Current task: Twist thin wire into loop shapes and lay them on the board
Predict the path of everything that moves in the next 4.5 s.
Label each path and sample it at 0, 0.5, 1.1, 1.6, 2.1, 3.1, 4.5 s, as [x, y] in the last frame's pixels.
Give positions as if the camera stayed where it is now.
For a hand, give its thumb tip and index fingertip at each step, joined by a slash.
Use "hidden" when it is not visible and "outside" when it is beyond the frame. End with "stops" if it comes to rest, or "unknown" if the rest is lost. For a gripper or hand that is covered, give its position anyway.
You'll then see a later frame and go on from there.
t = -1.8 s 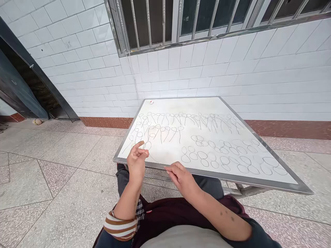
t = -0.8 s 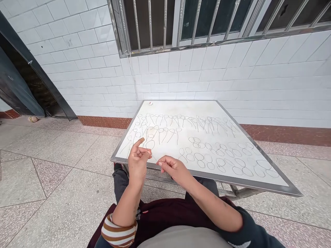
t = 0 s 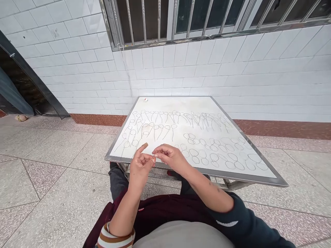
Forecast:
thin wire loop: [155, 158] [155, 160] [159, 161] [161, 158] [166, 148] [144, 141] [147, 141]
left hand: [156, 158]/[147, 145] [155, 158]/[146, 146] [160, 162]/[152, 150] [162, 163]/[154, 151] [163, 169]/[157, 156] [140, 159]/[139, 150] unknown
right hand: [154, 154]/[153, 155] [154, 154]/[154, 157] [156, 154]/[157, 154] [159, 154]/[159, 153] [167, 141]/[168, 141] [146, 138]/[146, 138] [188, 161]/[185, 162]

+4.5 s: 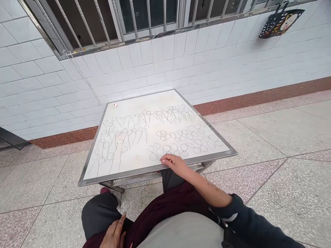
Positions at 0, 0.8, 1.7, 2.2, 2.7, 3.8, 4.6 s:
thin wire loop: [163, 137] [164, 136] [152, 141] [147, 148] [134, 156] [127, 162] [139, 163]
right hand: [163, 161]/[161, 163] [165, 137]/[164, 138] [156, 141]/[156, 142] [152, 150]/[150, 151] [154, 153]/[154, 155] [145, 177]/[141, 178] [141, 161]/[139, 163]

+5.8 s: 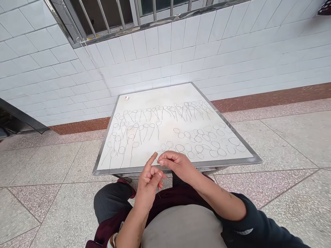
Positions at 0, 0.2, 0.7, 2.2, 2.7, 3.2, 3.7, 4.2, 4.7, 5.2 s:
thin wire loop: [159, 168] [162, 169] [165, 170] [141, 151] stops
thin wire loop: [176, 131] [176, 131] [176, 131] [176, 131] [176, 131] [176, 131] [178, 130] [173, 130] [163, 153] [160, 160]
left hand: [161, 170]/[155, 154] [162, 172]/[156, 156] [167, 177]/[161, 162] [140, 172]/[133, 160] [140, 168]/[134, 158] [139, 165]/[136, 157] [146, 172]/[146, 164] [149, 163]/[145, 154] [159, 157]/[153, 146] [153, 160]/[150, 150]
right hand: [160, 162]/[160, 165] [162, 160]/[161, 164] [164, 160]/[163, 163] [143, 152]/[144, 150] [147, 156]/[146, 153] [165, 159]/[163, 159] [184, 131]/[182, 132] [178, 134]/[177, 135] [167, 154]/[167, 156] [164, 158]/[164, 160]

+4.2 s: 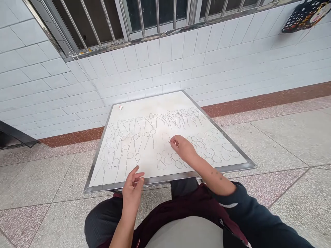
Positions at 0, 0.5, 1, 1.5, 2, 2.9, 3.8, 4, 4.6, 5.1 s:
thin wire loop: [167, 140] [156, 167] [153, 175] [152, 178] [152, 180] [152, 182] [142, 186] [148, 180] [150, 177] [150, 178]
left hand: [143, 177]/[139, 167] [152, 172]/[147, 159] [146, 176]/[143, 164] [150, 179]/[143, 165] [150, 180]/[144, 166] [148, 181]/[140, 165] [136, 192]/[129, 176] [143, 181]/[133, 165] [149, 177]/[139, 161] [149, 177]/[138, 162]
right hand: [172, 143]/[171, 144] [161, 167]/[161, 169] [158, 173]/[158, 174] [155, 175]/[155, 173] [153, 179]/[154, 176] [155, 172]/[155, 175] [153, 168]/[152, 171] [151, 175]/[149, 178] [151, 176]/[146, 174] [150, 173]/[146, 177]

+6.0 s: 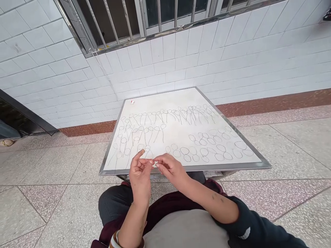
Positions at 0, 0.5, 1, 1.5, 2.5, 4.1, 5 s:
thin wire loop: [154, 162] [152, 164] [148, 165] [145, 159] [150, 149] [150, 152] [131, 152]
left hand: [152, 160]/[143, 151] [149, 161]/[142, 152] [145, 161]/[139, 151] [139, 155]/[133, 146] [145, 144]/[141, 138] [148, 148]/[143, 139] [130, 148]/[123, 139]
right hand: [158, 165]/[153, 164] [160, 166]/[151, 165] [160, 171]/[151, 167] [163, 166]/[158, 164] [169, 162]/[164, 162] [159, 160]/[151, 156] [186, 170]/[180, 158]

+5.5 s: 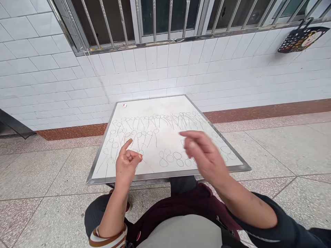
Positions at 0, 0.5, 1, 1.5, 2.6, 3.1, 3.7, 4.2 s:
thin wire loop: [142, 157] [152, 156] [155, 155] [155, 152] [150, 137] [151, 143] stops
left hand: [142, 155]/[131, 140] [152, 156]/[143, 143] [153, 157]/[147, 148] [157, 156]/[151, 146] [150, 160]/[146, 150] [148, 161]/[146, 151] [146, 161]/[146, 151] [150, 158]/[149, 150]

